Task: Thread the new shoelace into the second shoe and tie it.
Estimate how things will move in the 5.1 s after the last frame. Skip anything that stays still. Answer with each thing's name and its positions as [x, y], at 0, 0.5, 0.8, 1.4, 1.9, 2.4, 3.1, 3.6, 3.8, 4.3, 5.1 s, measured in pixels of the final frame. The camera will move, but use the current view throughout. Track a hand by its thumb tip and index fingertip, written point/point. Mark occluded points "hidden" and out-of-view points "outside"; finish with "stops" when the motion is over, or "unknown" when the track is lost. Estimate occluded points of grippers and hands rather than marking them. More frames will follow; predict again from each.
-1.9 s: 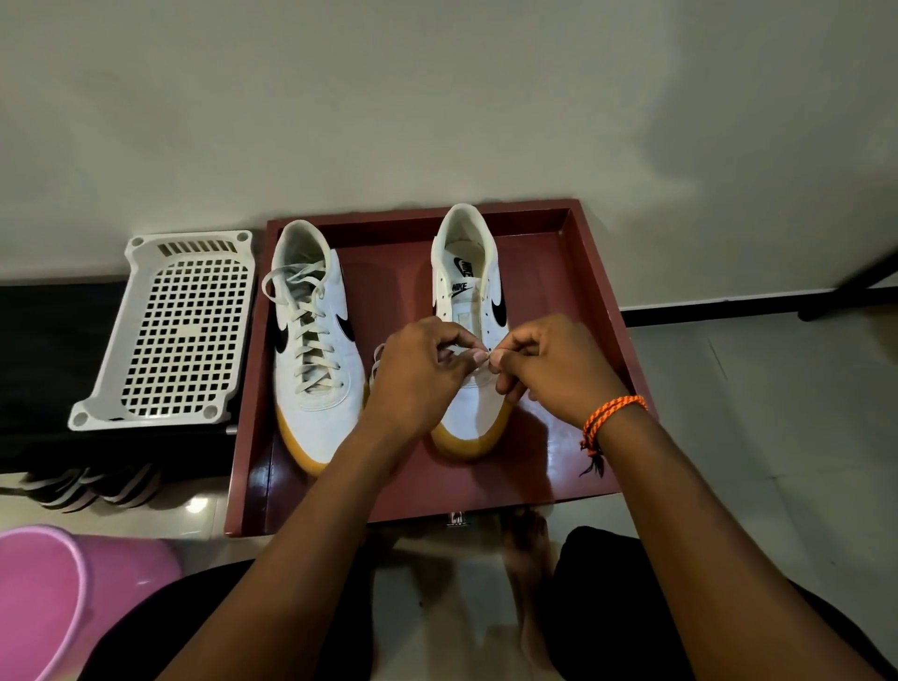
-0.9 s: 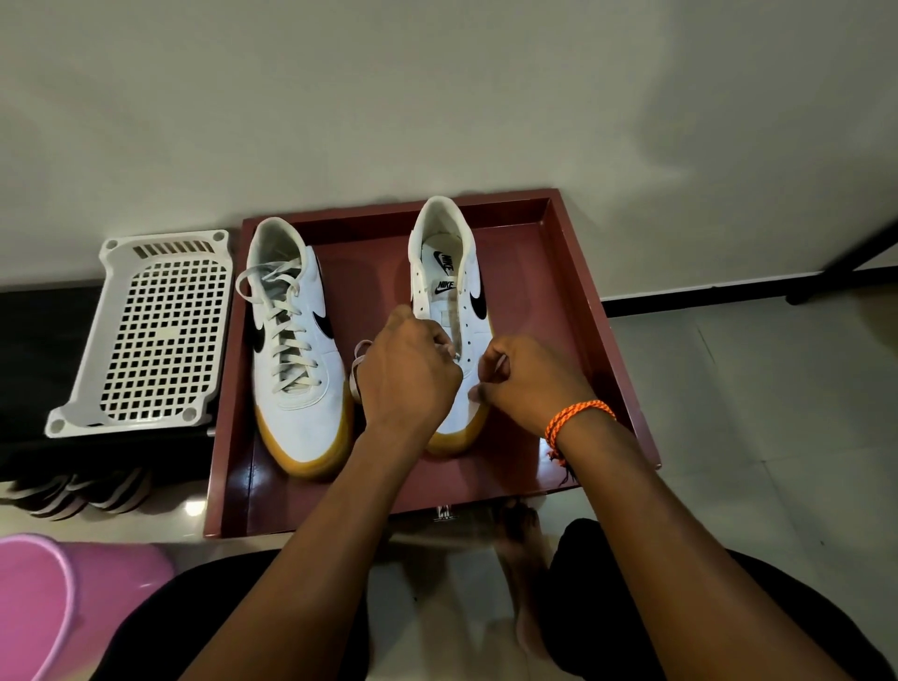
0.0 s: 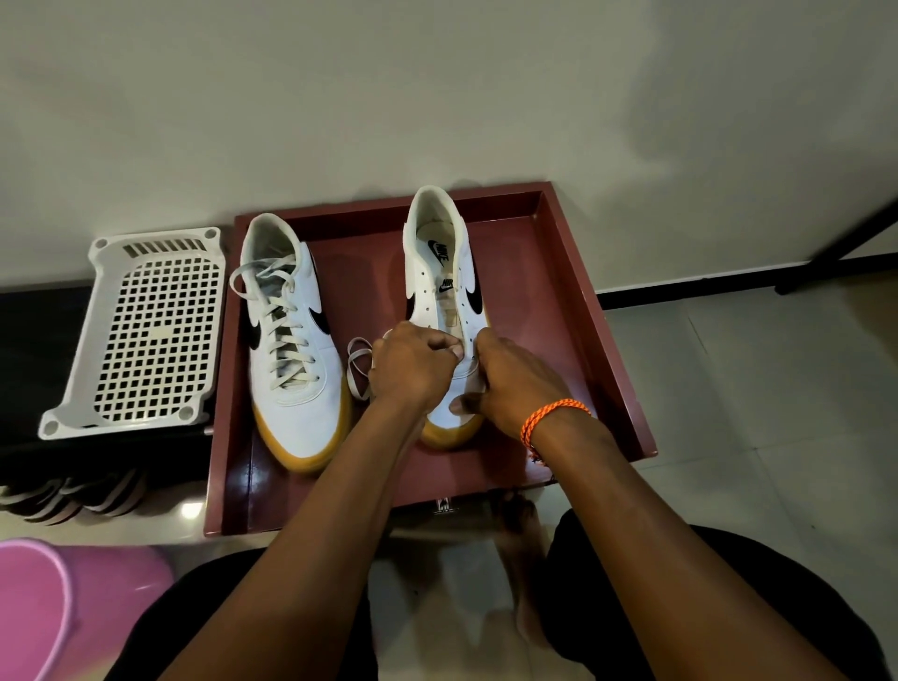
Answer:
white shoelace: [359, 362] [360, 362] [359, 358] [470, 337] [464, 360] [500, 371] [480, 338] [466, 342] [470, 349] [479, 316] hidden
left hand: [455, 346]/[466, 353] [450, 351]/[455, 379] [457, 370]/[458, 347] [455, 370]/[460, 341] [454, 358]/[450, 357] [461, 368]/[456, 339] [467, 372]/[440, 330] [431, 336]/[403, 369] [429, 329]/[423, 370] [412, 235]/[440, 254] unknown
right hand: [451, 406]/[479, 366] [458, 391]/[477, 364] [471, 356]/[473, 365] [520, 246]/[525, 256] [454, 333]/[462, 355] [520, 267]/[529, 272] [484, 287]/[493, 307] [473, 329]/[486, 343] [473, 338]/[479, 366] [491, 220]/[484, 270] unknown

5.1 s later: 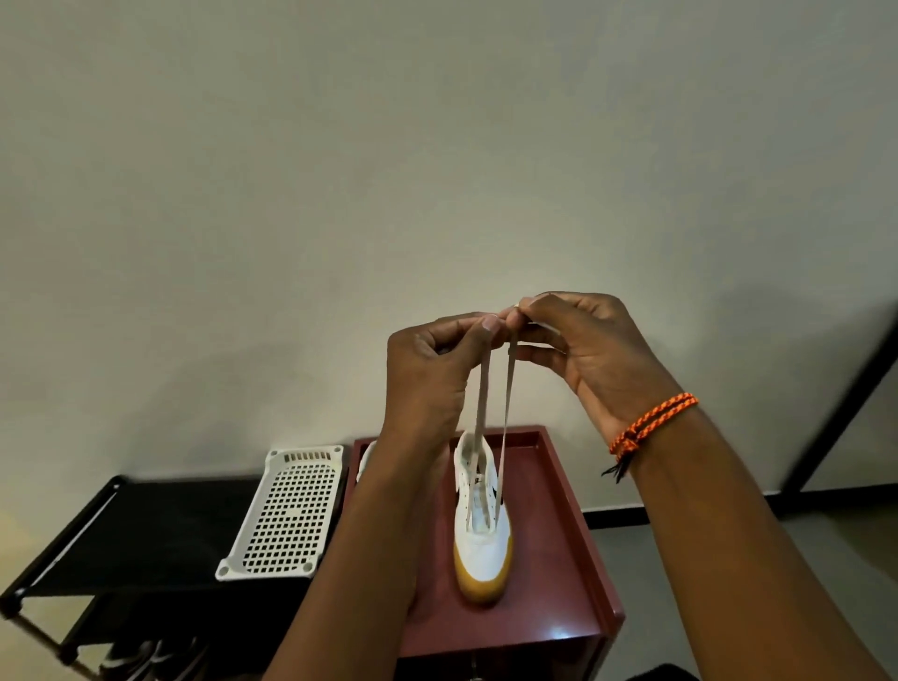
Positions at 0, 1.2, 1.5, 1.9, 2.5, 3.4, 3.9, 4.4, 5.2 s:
white shoelace: [505, 407] [502, 522] [495, 534] [507, 531] [470, 510] [474, 503] [482, 502] [474, 509] [472, 515]
left hand: [489, 321]/[498, 319] [473, 529]/[459, 517] [485, 540]/[458, 518] [483, 533]/[462, 518] [462, 497]/[474, 488] [458, 502]/[469, 484] [468, 496]/[475, 501] [461, 504]/[466, 500] [467, 494]/[468, 494]
right hand: [529, 302]/[511, 327] [512, 513]/[501, 519] [501, 529]/[497, 534] [507, 508]/[502, 516] [473, 496]/[469, 493] [477, 501]/[479, 508] [493, 484]/[487, 484] [496, 490]/[490, 480] [478, 492]/[477, 487]

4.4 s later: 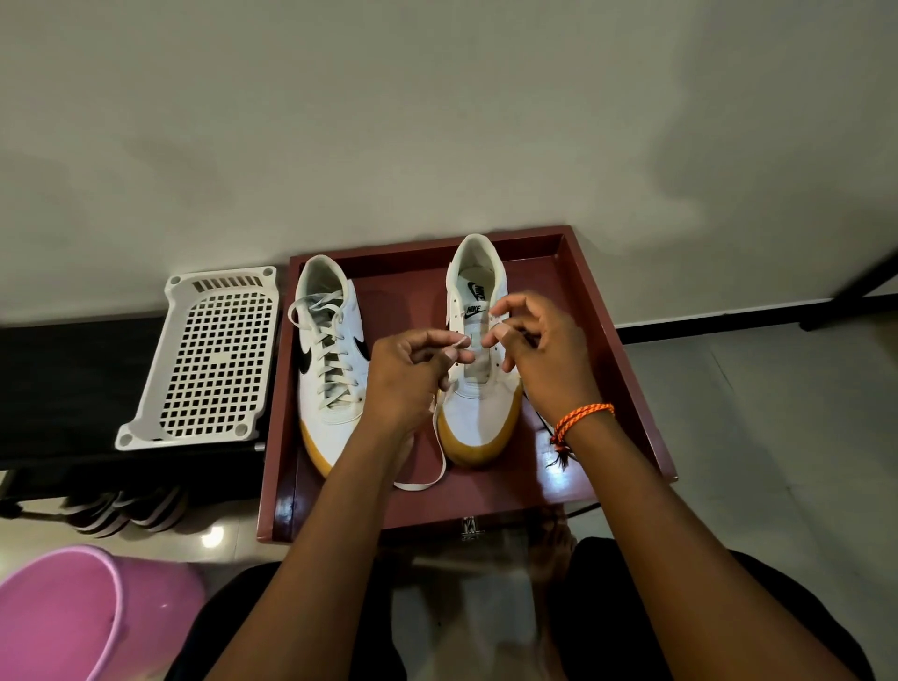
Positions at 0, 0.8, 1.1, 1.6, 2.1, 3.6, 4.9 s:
white shoelace: [470, 358] [467, 367] [467, 367] [516, 259] hidden [515, 439] [458, 437]
left hand: [450, 351]/[458, 344] [459, 337]/[460, 337] [462, 350]/[464, 348] [494, 147]/[499, 137] unknown
right hand: [505, 329]/[496, 315] [476, 333]/[475, 327] [476, 338]/[468, 338] [524, 128]/[511, 122] unknown

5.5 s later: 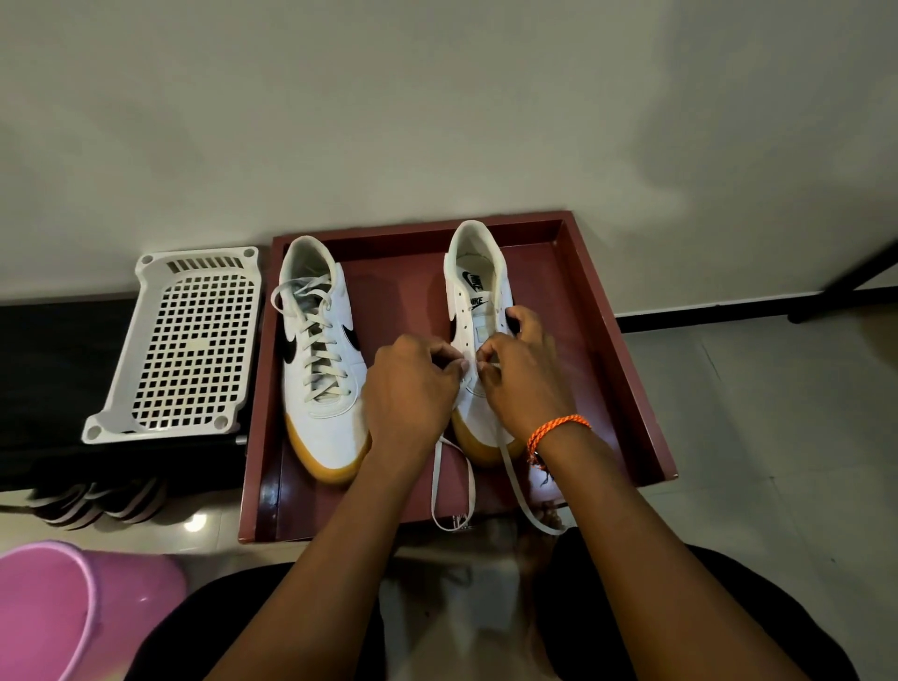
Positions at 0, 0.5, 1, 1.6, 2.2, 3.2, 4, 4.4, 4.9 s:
white shoelace: [452, 442] [455, 437] [451, 416] [449, 398] [437, 415] [438, 404] [437, 424] [432, 411] [437, 400]
left hand: [463, 355]/[463, 355] [454, 352]/[458, 362] [445, 325]/[442, 351] [407, 285]/[421, 299] [448, 328]/[456, 342] [440, 314]/[445, 323] [457, 354]/[450, 375] [435, 315]/[441, 344] [438, 315]/[466, 312]
right hand: [485, 365]/[483, 366] [492, 368]/[493, 371] [488, 367]/[495, 368] [495, 367]/[503, 367] [497, 374]/[501, 370] [501, 383]/[503, 375] [498, 387]/[498, 350] [464, 388]/[446, 370] [472, 331]/[460, 326]

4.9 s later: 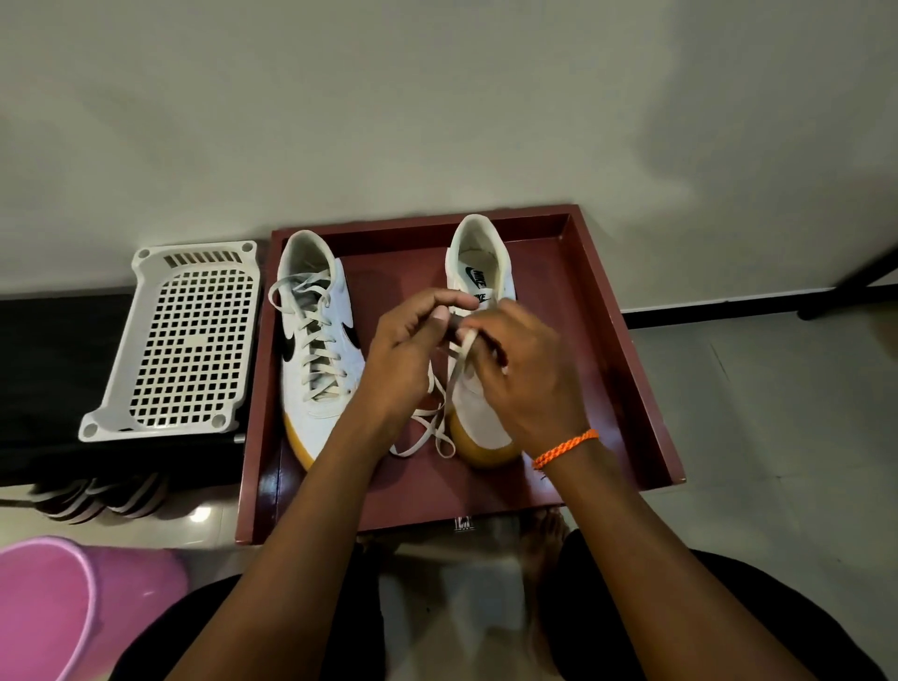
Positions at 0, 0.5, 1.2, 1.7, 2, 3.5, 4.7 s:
white shoelace: [438, 400] [467, 321] [496, 341] [474, 343] [498, 346] [502, 362] [492, 360]
left hand: [439, 313]/[468, 310] [361, 284]/[389, 312] [441, 351]/[443, 339] [470, 310]/[495, 304] [493, 330]/[495, 333] [493, 351]/[501, 358] [512, 363]/[495, 347]
right hand: [474, 329]/[462, 324] [574, 276]/[562, 275] [562, 309]/[555, 302] [492, 326]/[488, 320] [512, 329]/[510, 327] [518, 364]/[514, 356] [513, 356]/[515, 372]

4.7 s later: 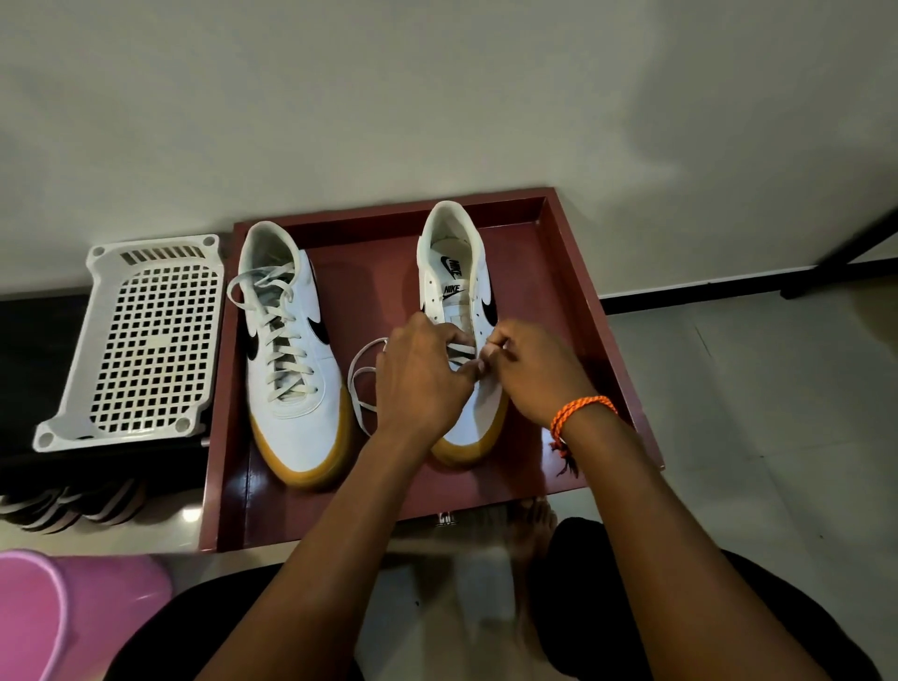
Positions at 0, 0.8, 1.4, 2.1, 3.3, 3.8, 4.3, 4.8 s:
white shoelace: [466, 352] [468, 350] [500, 308] [467, 351] [529, 303] [513, 344] [448, 358] [452, 375]
left hand: [486, 355]/[469, 339] [480, 351]/[467, 335] [486, 355]/[470, 338] [484, 353]/[473, 338] [490, 360]/[471, 346] [471, 343]/[421, 328] [454, 346]/[423, 360] [425, 339]/[423, 352]
right hand: [487, 347]/[489, 364] [479, 324]/[496, 360] [528, 260]/[533, 275] [487, 329]/[502, 355] [566, 249]/[567, 279] [538, 361]/[530, 378] [475, 337]/[454, 327] [473, 344]/[455, 317]

